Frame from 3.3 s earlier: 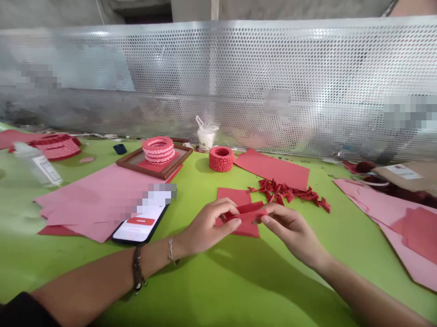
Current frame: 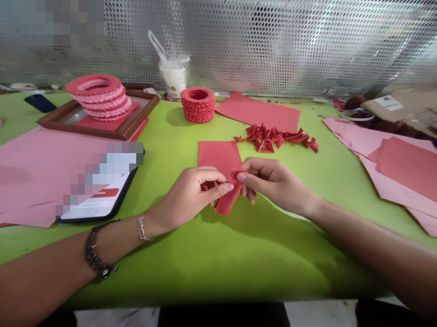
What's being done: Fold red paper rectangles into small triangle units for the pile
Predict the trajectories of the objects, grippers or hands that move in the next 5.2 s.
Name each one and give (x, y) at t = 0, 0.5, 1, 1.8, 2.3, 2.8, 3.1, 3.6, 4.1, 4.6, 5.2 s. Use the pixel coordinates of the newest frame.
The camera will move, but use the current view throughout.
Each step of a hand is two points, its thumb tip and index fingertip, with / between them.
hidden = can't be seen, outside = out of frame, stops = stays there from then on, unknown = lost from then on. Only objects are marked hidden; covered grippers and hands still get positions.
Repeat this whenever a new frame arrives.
red paper rectangle: (229, 193) (231, 194) (237, 190) (237, 188) (235, 180) (229, 171) (227, 166) (232, 174) (236, 182) (236, 186) (235, 187)
left hand: (232, 188)/(228, 198) (233, 186)/(232, 200) (234, 191)/(231, 204) (234, 190)/(229, 203) (231, 184)/(229, 194) (228, 177)/(221, 188) (224, 168)/(216, 183) (233, 180)/(232, 181) (230, 179)/(226, 189) (229, 183)/(231, 198) (232, 187)/(232, 204)
right hand: (236, 178)/(237, 187) (236, 178)/(240, 199) (240, 172)/(244, 201) (234, 181)/(242, 202) (232, 187)/(233, 206) (231, 193)/(242, 209) (250, 175)/(237, 174) (244, 183)/(235, 184) (243, 179)/(245, 186) (240, 183)/(244, 192) (238, 185)/(242, 193)

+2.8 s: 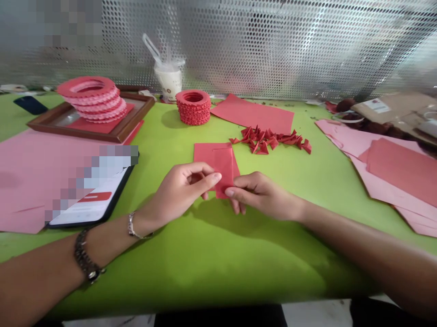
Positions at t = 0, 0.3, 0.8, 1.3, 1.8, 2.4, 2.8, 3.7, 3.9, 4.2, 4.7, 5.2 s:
red paper rectangle: (223, 173) (221, 168) (226, 176) (229, 184) (230, 187) (228, 188) (230, 186) (229, 184) (229, 191) (228, 195) (232, 203) (238, 199)
left hand: (222, 179)/(215, 190) (217, 170)/(210, 185) (227, 181)/(225, 183) (223, 181)/(220, 191) (223, 184)/(225, 200) (225, 189)/(226, 205) (222, 185)/(223, 198) (222, 190)/(220, 205) (224, 190)/(224, 192) (222, 191)/(221, 197) (227, 190)/(227, 215) (236, 205)/(237, 210)
right hand: (224, 195)/(236, 211) (243, 176)/(230, 175) (237, 185)/(228, 185) (236, 180)/(238, 187) (233, 185)/(238, 193) (231, 186)/(235, 195) (238, 188)/(242, 188) (239, 176)/(235, 185) (239, 186)/(231, 191) (232, 185)/(229, 191) (235, 190)/(235, 199) (223, 224)/(224, 181)

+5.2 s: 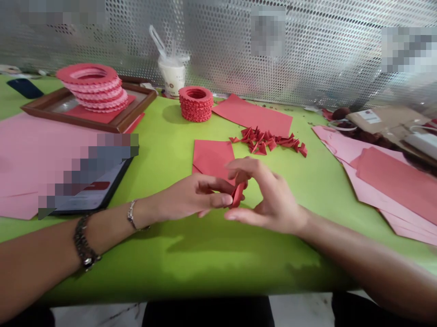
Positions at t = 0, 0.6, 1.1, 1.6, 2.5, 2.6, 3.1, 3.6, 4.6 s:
red paper rectangle: (238, 193) (234, 182) (223, 173) (220, 175) (221, 166) (220, 166) (220, 170) (228, 192) (220, 192)
left hand: (235, 200)/(235, 205) (229, 185)/(233, 196) (225, 183)/(220, 184) (225, 185)/(223, 187) (223, 180)/(219, 181) (223, 180)/(220, 183) (223, 180)/(217, 187) (226, 197)/(221, 200) (226, 186)/(222, 208)
right hand: (223, 216)/(226, 176) (235, 194)/(231, 173) (239, 189)/(231, 192) (235, 178)/(238, 179) (232, 180)/(234, 169) (231, 181)/(233, 166) (223, 188)/(225, 196) (230, 188)/(229, 187) (245, 197)/(233, 207)

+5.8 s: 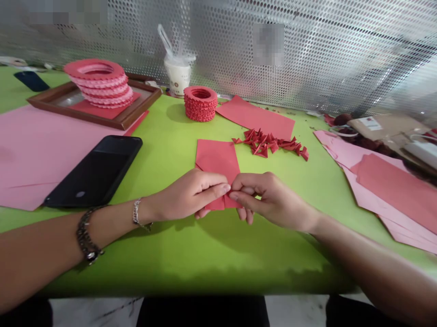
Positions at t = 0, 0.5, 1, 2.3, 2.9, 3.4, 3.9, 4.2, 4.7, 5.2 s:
red paper rectangle: (224, 199) (222, 194) (223, 177) (220, 176) (224, 175) (222, 180) (226, 196) (227, 182) (230, 185) (227, 186)
left hand: (229, 188)/(216, 206) (229, 180)/(220, 204) (228, 186)/(229, 198) (231, 185)/(231, 196) (227, 175)/(223, 198) (228, 170)/(217, 195) (232, 205)/(227, 216) (228, 189)/(231, 200) (227, 182)/(221, 199) (227, 185)/(219, 202)
right hand: (230, 199)/(233, 206) (237, 197)/(232, 196) (236, 174)/(234, 186) (234, 177)/(235, 183) (238, 183)/(237, 186) (242, 201)/(227, 203) (230, 193)/(226, 176) (234, 185)/(241, 187) (243, 191)/(241, 182) (237, 192)/(237, 190)

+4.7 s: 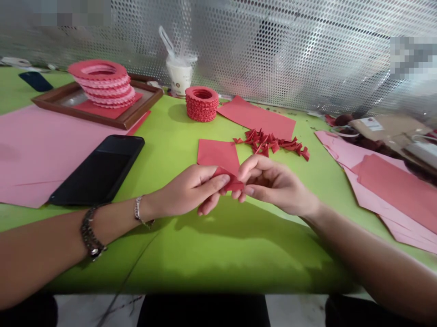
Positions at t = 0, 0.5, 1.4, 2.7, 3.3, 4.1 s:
left hand: (229, 180)/(223, 197) (229, 184)/(221, 201) (231, 183)/(229, 202) (233, 185)/(231, 199) (233, 192)/(225, 209) (232, 191)/(223, 209)
right hand: (245, 190)/(243, 181) (239, 191)/(239, 188) (239, 196)/(237, 193) (236, 192)/(239, 196) (235, 192)/(229, 177) (234, 187)/(233, 183)

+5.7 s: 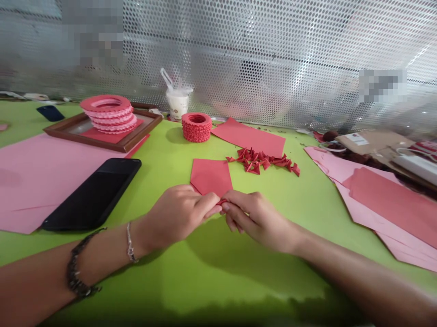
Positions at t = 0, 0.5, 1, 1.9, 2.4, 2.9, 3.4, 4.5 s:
red paper rectangle: (211, 176) (211, 176) (211, 176) (211, 176) (211, 176) (211, 181) (211, 185) (209, 182)
left hand: (221, 208)/(208, 210) (218, 204)/(212, 222) (218, 202)/(227, 211) (211, 198)/(203, 214) (208, 191)/(210, 174) (208, 192)/(204, 171) (211, 198)/(207, 174) (201, 192)/(199, 177)
right hand: (225, 208)/(224, 221) (226, 207)/(227, 223) (227, 204)/(227, 208) (225, 200)/(224, 205) (256, 160)/(254, 144) (222, 197)/(215, 185) (218, 203)/(213, 178) (220, 204)/(209, 192)

